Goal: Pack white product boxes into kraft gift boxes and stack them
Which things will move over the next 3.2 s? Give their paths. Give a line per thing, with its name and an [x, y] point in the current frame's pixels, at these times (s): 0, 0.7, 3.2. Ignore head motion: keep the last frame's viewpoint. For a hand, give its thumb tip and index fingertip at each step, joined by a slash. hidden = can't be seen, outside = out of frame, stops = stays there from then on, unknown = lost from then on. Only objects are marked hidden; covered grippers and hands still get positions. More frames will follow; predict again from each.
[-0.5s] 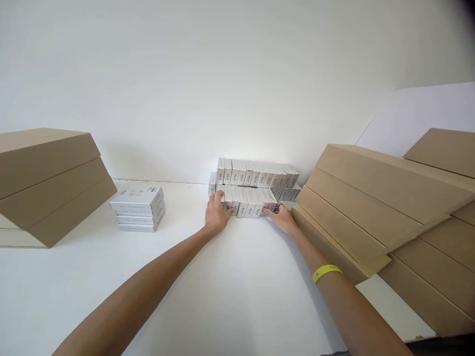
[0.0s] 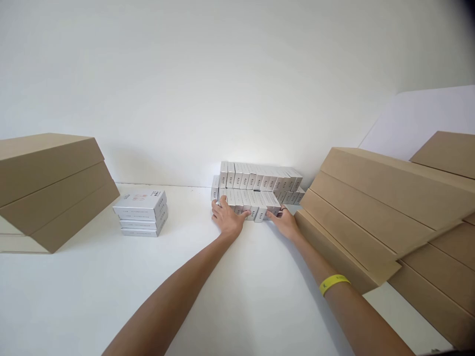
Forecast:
left hand: [247, 211]/[224, 197] [230, 180]/[222, 177] unknown
right hand: [270, 209]/[274, 206] [272, 216]/[277, 212] [463, 204]/outside

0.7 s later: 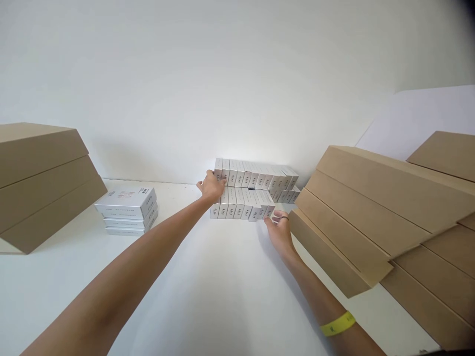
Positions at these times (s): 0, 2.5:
right hand: [265, 215]/[271, 211] [456, 206]/outside

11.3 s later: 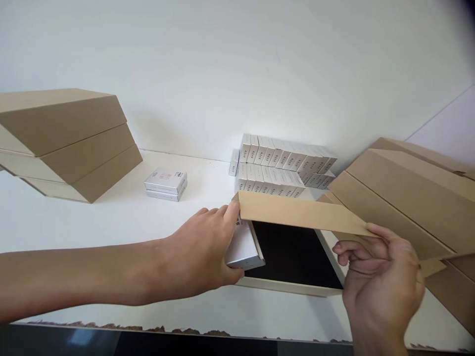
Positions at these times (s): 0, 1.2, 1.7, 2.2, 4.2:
kraft gift box with hinged lid: [293, 242] hidden hidden [251, 257] [262, 248]
pair of white product boxes: [243, 245] [166, 309] [211, 255] [206, 260] hidden
left hand: [237, 270]/[237, 229] outside/[163, 251] [196, 286]/[219, 225] [188, 296]/[208, 240] [205, 349]/[228, 275]

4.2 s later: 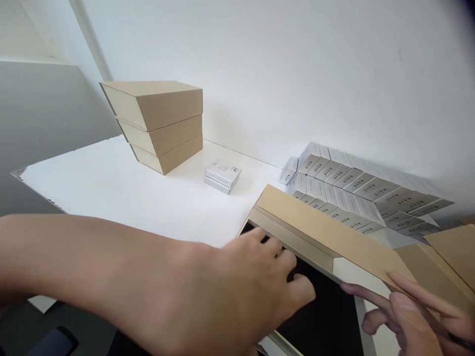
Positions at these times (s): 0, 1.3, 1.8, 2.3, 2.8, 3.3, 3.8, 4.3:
kraft gift box with hinged lid: [312, 277] [324, 276] [311, 278] [302, 277] [306, 281] [294, 281] [290, 288] [288, 293]
pair of white product boxes: hidden hidden hidden [249, 251] [249, 251] [249, 251] [269, 309] [274, 321]
pair of white product boxes: [222, 177] [274, 283] [334, 315] [370, 355] [365, 332] [335, 335] [316, 336] [322, 349]
left hand: outside/[285, 293] [237, 316]/[272, 232] [307, 339]/[318, 282] [323, 355]/[348, 299] outside/[342, 298] outside/[321, 285] outside/[283, 283] outside/[276, 322]
right hand: [381, 287]/[386, 276] [377, 292]/[376, 276] [389, 301]/[385, 279] [404, 304]/[395, 285] [401, 296]/[391, 277] [378, 316]/[405, 304] outside/[293, 289] outside/[296, 335]

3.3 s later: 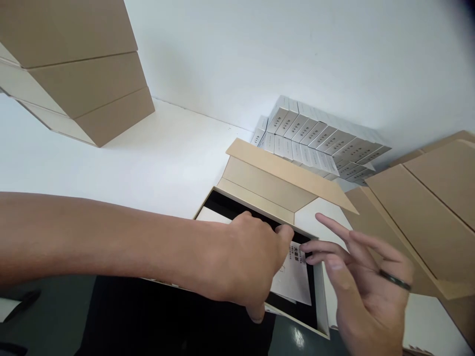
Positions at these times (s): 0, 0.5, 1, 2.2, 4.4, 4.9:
kraft gift box with hinged lid: [260, 237] [256, 244] [255, 248] [248, 243] hidden outside
pair of white product boxes: [212, 217] [234, 269] [239, 277] [219, 268] hidden hidden
pair of white product boxes: [291, 277] [275, 281] [280, 285] [279, 288] hidden hidden
left hand: [258, 324]/[283, 235] [217, 313]/[250, 241] [223, 321]/[242, 276] [232, 153]/[225, 147] unknown
right hand: [328, 254]/[350, 240] [270, 311]/[256, 247] [284, 316]/[260, 280] [273, 316]/[255, 268] unknown

